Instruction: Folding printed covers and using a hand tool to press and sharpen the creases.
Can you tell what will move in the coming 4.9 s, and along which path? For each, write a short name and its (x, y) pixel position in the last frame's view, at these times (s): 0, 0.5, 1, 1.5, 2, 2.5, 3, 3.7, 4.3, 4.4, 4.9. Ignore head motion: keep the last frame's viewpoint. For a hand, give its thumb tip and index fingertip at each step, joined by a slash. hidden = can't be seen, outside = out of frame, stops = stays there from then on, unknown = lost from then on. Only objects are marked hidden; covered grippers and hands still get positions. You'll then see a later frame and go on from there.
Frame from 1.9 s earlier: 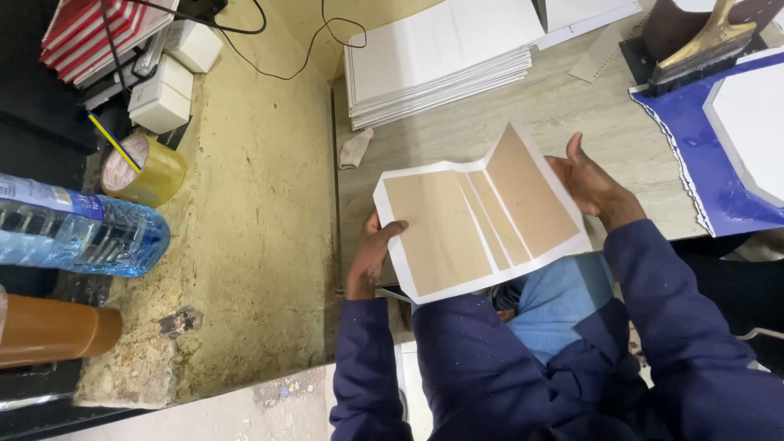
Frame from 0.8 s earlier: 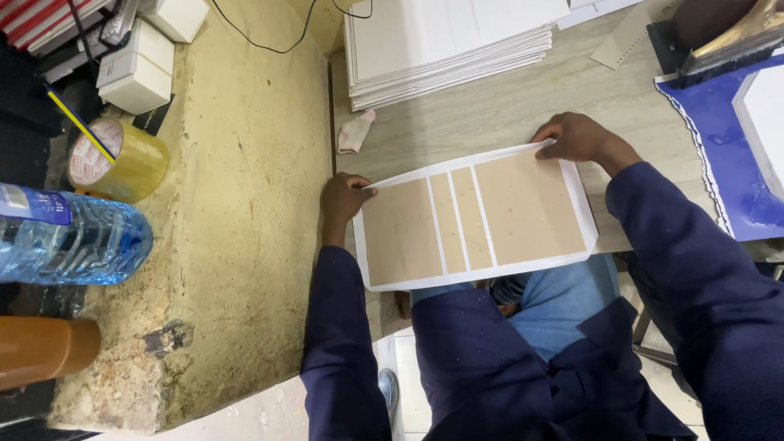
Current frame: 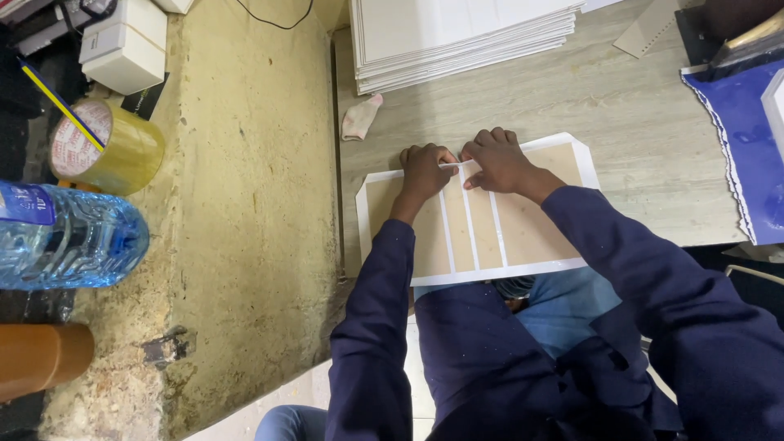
small white and pink sock: (360, 118) (360, 118) (360, 118) (360, 118) (360, 118) (360, 118) (360, 118) (360, 118) (513, 134) (560, 123) (417, 160)
left hand: (457, 171)/(455, 165) (460, 192)/(459, 173) (467, 190)/(471, 179) (442, 201)/(425, 178) (423, 201)/(426, 186) (408, 200)/(400, 187) (405, 200)/(391, 182) (402, 200)/(396, 184) stops
right hand: (464, 186)/(468, 161) (472, 183)/(472, 183) (478, 183)/(478, 164) (474, 186)/(479, 176) (476, 189)/(482, 175) (491, 182)/(508, 167) (516, 177)/(541, 153) (410, 149)/(386, 130) (507, 177)/(512, 164) (551, 160)/(557, 152) (409, 202)/(415, 191)

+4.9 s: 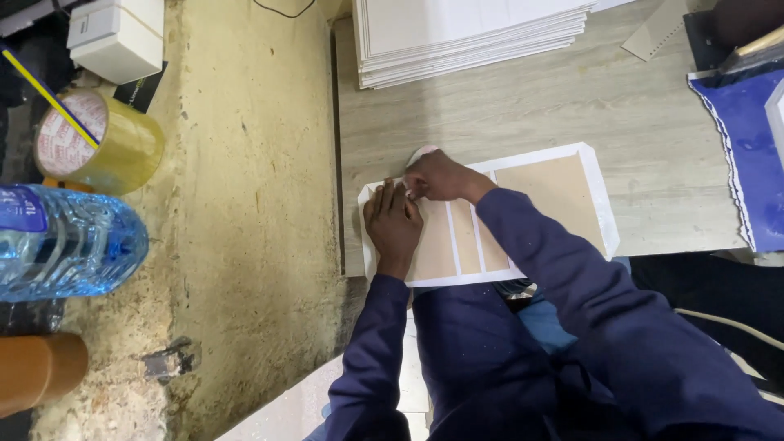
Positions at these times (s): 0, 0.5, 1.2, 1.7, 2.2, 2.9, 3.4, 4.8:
white-edged cardboard cover: (477, 223) (476, 222) (475, 236) (469, 238) (487, 206) (487, 196) (477, 199) (478, 216)
small white and pink sock: (420, 157) (395, 150) (467, 94) stops
left hand: (404, 197)/(403, 186) (408, 206)/(406, 199) (416, 296)/(405, 289) (410, 247)/(399, 248) (460, 273)/(440, 256) (395, 183)/(386, 173) (406, 162)/(397, 155) (464, 186)/(458, 182)
right hand: (411, 199)/(417, 188) (378, 187)/(382, 183) (479, 167)/(478, 165) (401, 239)/(399, 228) (456, 164)/(439, 145) (571, 120)/(567, 114) (474, 162)/(486, 141) (471, 189)/(473, 172)

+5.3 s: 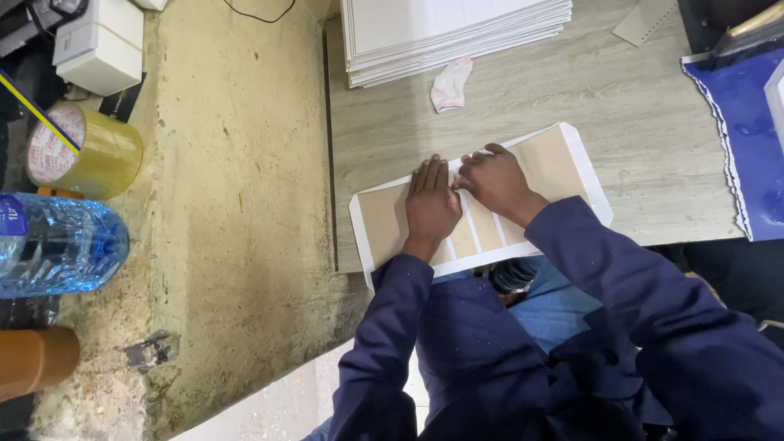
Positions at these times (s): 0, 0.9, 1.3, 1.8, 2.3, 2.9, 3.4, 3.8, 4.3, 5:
small white and pink sock: (450, 85) (450, 85) (450, 85) (450, 85) (450, 85) (450, 85) (456, 124) (541, 124) (408, 142) (522, 147)
left hand: (448, 189)/(445, 164) (434, 188)/(427, 177) (433, 190)/(430, 177) (466, 181)/(452, 157) (456, 192)/(433, 172) (405, 196)/(392, 181) (395, 193)/(393, 182) (395, 193)/(393, 182) (394, 197)/(393, 196) (405, 225)/(408, 235)
right hand: (450, 182)/(463, 174) (477, 171)/(491, 142) (489, 174)/(498, 159) (498, 172)/(526, 149) (498, 169)/(527, 149) (513, 170)/(526, 158) (443, 161)/(445, 156) (547, 137)/(546, 137) (385, 174)/(381, 168) (528, 152)/(525, 153)

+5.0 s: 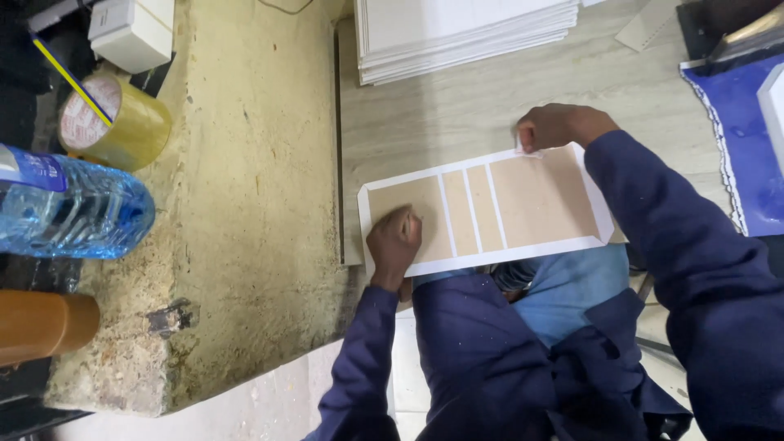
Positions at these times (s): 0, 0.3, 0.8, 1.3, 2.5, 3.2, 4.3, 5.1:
white-edged cardboard cover: (473, 211) (472, 211) (464, 233) (481, 226) stops
small white and pink sock: (526, 141) (570, 48) stops
left hand: (409, 217)/(413, 226) (403, 291)/(412, 290) (354, 206)/(353, 202) (383, 164)/(382, 153) (401, 158)/(397, 149) (401, 157)/(408, 164) (427, 154)/(426, 146) (434, 166)/(436, 149)
right hand: (529, 149)/(527, 150) (536, 105)/(528, 74) (497, 211)/(505, 191) (494, 108)/(491, 100) (509, 114)/(513, 123) (513, 115)/(514, 121) (432, 154)/(434, 133) (451, 157)/(489, 121)

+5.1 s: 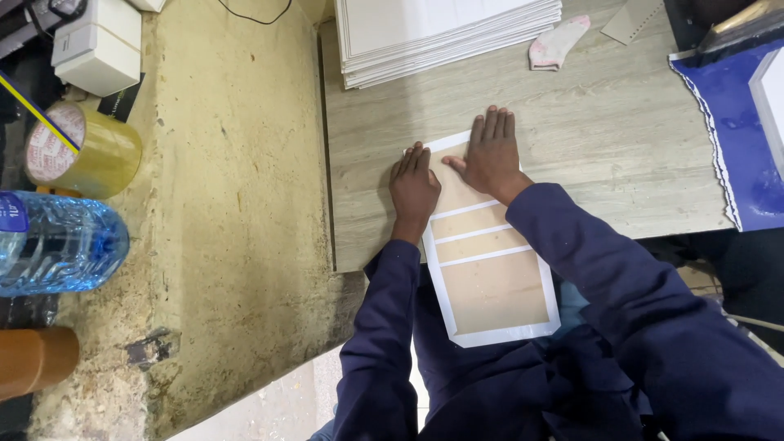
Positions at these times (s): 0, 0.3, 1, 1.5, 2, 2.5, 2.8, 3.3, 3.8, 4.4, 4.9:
white-edged cardboard cover: (478, 233) (476, 233) (479, 232) (480, 227) (489, 226) (481, 202) (491, 233) (491, 233) (482, 238) (488, 239) (492, 240)
small white and pink sock: (556, 43) (556, 43) (428, 117) (535, 72) (543, 73) stops
left hand: (426, 169)/(427, 151) (433, 163)/(427, 143) (432, 167)/(437, 162) (423, 164)/(430, 175) (386, 161)/(393, 154) (380, 161)/(392, 160) (384, 155)/(402, 146) (406, 148)/(401, 134) (397, 148)/(395, 140) (402, 157)/(405, 150) (401, 163)/(408, 156)
right hand: (441, 159)/(479, 120) (447, 154)/(476, 134) (418, 148)/(416, 146) (528, 101)/(525, 100) (438, 298)/(445, 299) (625, 91)/(646, 65) (526, 155)/(525, 149) (526, 106)/(524, 95) (529, 118)/(520, 111) (523, 117)/(519, 123) (526, 116)/(521, 119)

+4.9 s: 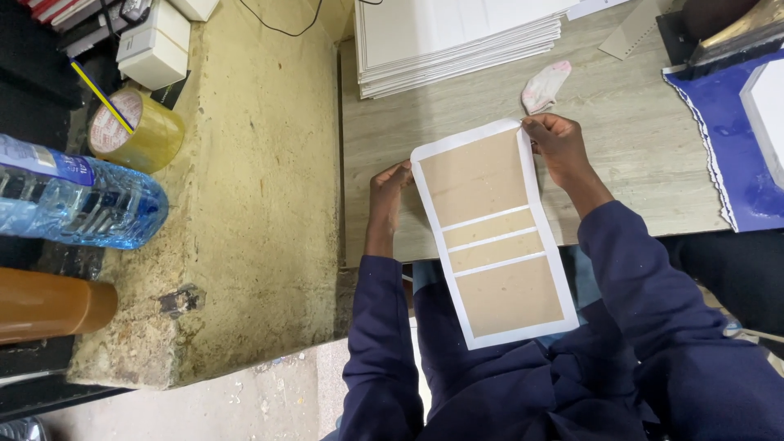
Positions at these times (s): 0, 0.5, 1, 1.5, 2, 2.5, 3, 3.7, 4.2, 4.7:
white-edged cardboard cover: (492, 239) (494, 245) (492, 242) (489, 241) (490, 243) (492, 242) (494, 241) (492, 240) (492, 240) (423, 231)
small white and pink sock: (544, 87) (544, 87) (544, 87) (544, 87) (544, 87) (544, 87) (433, 153) (564, 91) (540, 112) (516, 170)
left hand: (408, 164)/(415, 159) (420, 163)/(428, 163) (422, 164)/(425, 159) (436, 175)/(433, 153) (440, 182)/(441, 170) (452, 171)/(449, 159) (450, 178)/(450, 178) (410, 177)/(423, 187) (435, 274)/(441, 275) (407, 206)/(387, 178)
right hand: (525, 123)/(521, 127) (528, 136)/(514, 136) (450, 180)/(452, 149) (445, 174)/(446, 174) (451, 172)/(483, 143) (507, 117)/(501, 113) (440, 155)/(440, 158) (481, 182)/(464, 175) (544, 133)/(545, 123) (532, 185)/(525, 175)

